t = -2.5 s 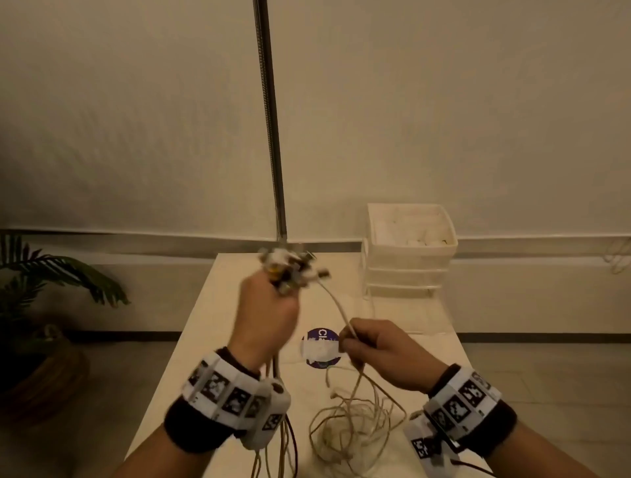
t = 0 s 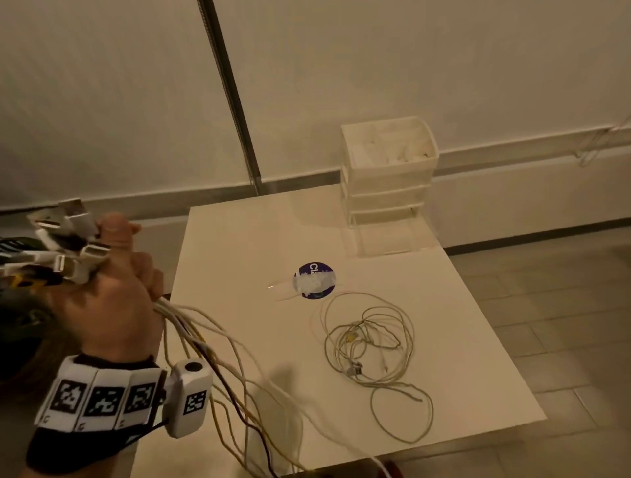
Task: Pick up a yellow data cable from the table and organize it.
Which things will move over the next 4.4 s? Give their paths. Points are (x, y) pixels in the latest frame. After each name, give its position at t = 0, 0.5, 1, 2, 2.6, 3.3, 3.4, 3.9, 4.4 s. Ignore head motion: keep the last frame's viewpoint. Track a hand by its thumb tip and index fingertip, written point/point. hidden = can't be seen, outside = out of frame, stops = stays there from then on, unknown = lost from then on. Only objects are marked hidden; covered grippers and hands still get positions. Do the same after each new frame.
bundle of USB data cables: hidden hidden (176, 336) (291, 213) (198, 221) (317, 247) (305, 241) (205, 209) (351, 252)
pale cream data cable: (370, 330) (370, 330) (375, 321) (352, 264) (297, 249) (396, 275) (414, 277) (378, 221) (404, 284)

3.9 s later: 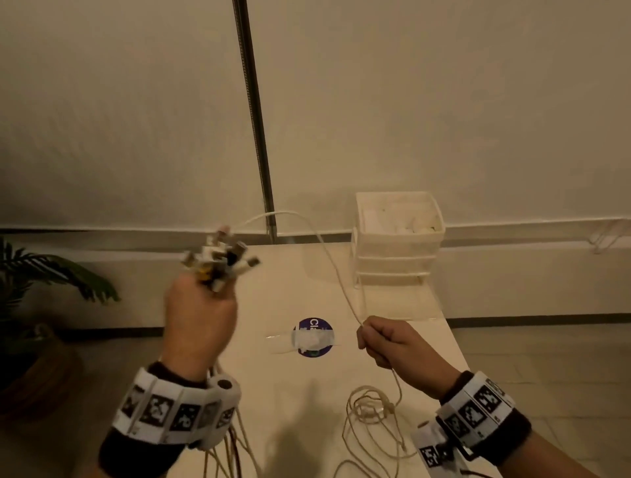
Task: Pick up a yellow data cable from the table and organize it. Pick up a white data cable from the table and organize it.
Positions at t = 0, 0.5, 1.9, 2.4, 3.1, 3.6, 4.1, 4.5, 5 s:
bundle of USB data cables: (217, 264) (343, 321) hidden hidden (161, 358) (175, 372) (191, 353) (217, 330) (197, 346)
pale cream data cable: (353, 310) (347, 379) hidden hidden hidden hidden hidden hidden hidden
white data cable with yellow plugs: (364, 426) (364, 426) (364, 426) (364, 426) (364, 426) (376, 418) (381, 409) (393, 414) (385, 418)
left hand: (231, 267)/(239, 261) (329, 327)/(354, 326) unknown
right hand: (364, 329)/(365, 351) (354, 316)/(358, 340) unknown

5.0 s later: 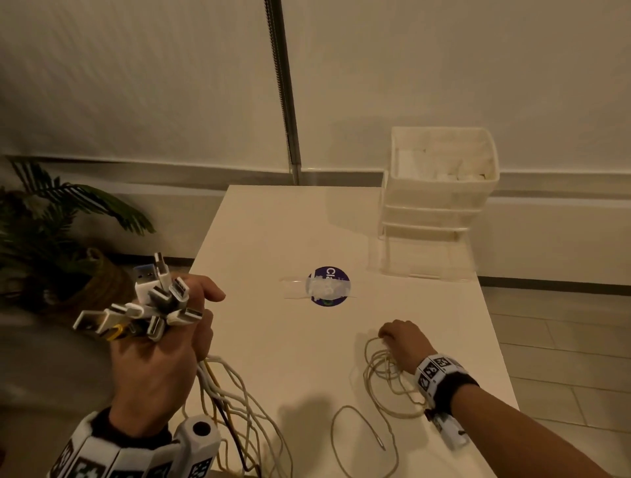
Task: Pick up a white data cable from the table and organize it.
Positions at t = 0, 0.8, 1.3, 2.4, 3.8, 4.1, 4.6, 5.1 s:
bundle of USB data cables: (153, 306) (164, 310) (167, 309) (163, 298) (192, 244) outside (325, 293) (222, 213)
white data cable with yellow plugs: (392, 375) (401, 402) (384, 361) (395, 297) (280, 303) (337, 325) (340, 368) (359, 270)
left hand: (190, 278)/(214, 305) (206, 303)/(222, 309) (196, 293)/(220, 307) (191, 296)/(226, 290) (253, 237)/(258, 255) (34, 169)/(124, 221) (351, 316)/(348, 319) (270, 234)/(261, 224)
right hand: (386, 337)/(381, 338) (383, 366)/(381, 363) (400, 331)/(399, 328) (435, 238)/(417, 236) (276, 304)/(276, 341) (378, 326)/(377, 356) (340, 301)/(343, 315) (361, 277)/(353, 297)

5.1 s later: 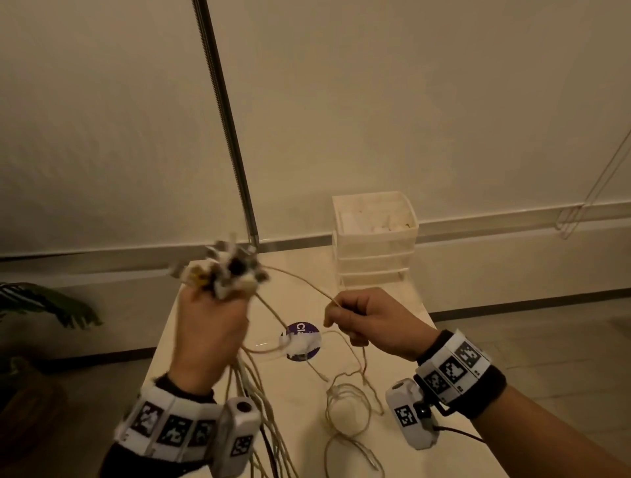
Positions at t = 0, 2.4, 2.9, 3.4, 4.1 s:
bundle of USB data cables: (225, 271) hidden hidden (62, 376) (205, 311)
white data cable with yellow plugs: (330, 301) hidden hidden (207, 465) (269, 425)
kinked white data cable: (350, 434) (350, 434) (350, 434) (328, 422) (339, 377)

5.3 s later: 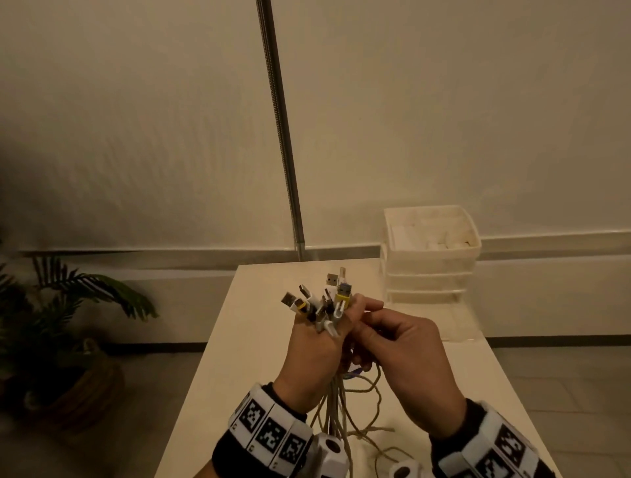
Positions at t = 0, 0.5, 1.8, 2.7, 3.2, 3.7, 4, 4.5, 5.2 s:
bundle of USB data cables: (322, 306) (245, 289) (206, 272) (319, 313) (274, 304) (300, 312) (302, 314) (314, 315) (316, 311)
kinked white data cable: (373, 394) (357, 351) (387, 343) (381, 369) (378, 371) (404, 369) (401, 365) (384, 371) (407, 324)
left hand: (366, 298)/(378, 311) (269, 268)/(277, 309) (229, 286)/(222, 293) (304, 329)/(324, 323) (269, 320)/(284, 316) (288, 333)/(307, 317) (291, 334)/(313, 315) (299, 335)/(320, 319) (301, 329)/(320, 320)
right hand: (352, 321)/(343, 324) (369, 357)/(368, 371) (405, 345)/(408, 372) (384, 377)/(371, 386) (394, 382)/(383, 386) (410, 391)/(421, 387) (411, 382)/(394, 373) (388, 389)/(379, 391) (446, 337)/(438, 330)

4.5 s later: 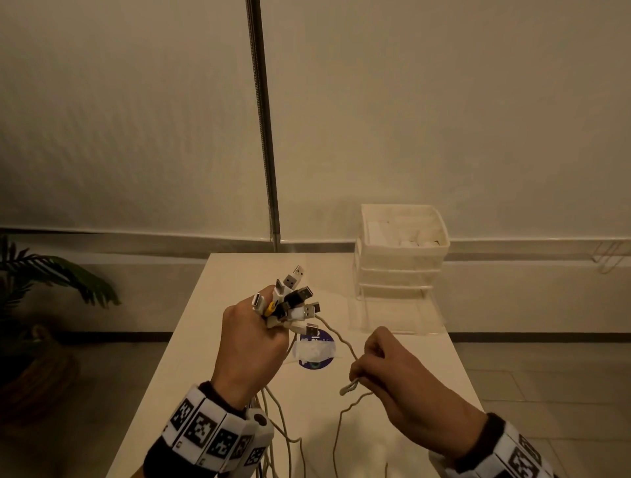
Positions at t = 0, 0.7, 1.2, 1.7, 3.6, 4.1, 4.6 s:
bundle of USB data cables: (287, 304) (290, 300) (267, 294) (218, 269) hidden hidden hidden
kinked white data cable: (353, 360) (377, 315) (355, 338) (352, 364) hidden hidden hidden
left hand: (271, 322)/(293, 307) (273, 317)/(293, 308) (261, 312)/(278, 308) (224, 287)/(228, 296) unknown
right hand: (356, 377)/(347, 379) (412, 328)/(405, 322) (407, 373)/(384, 385) (398, 474)/(380, 437) unknown

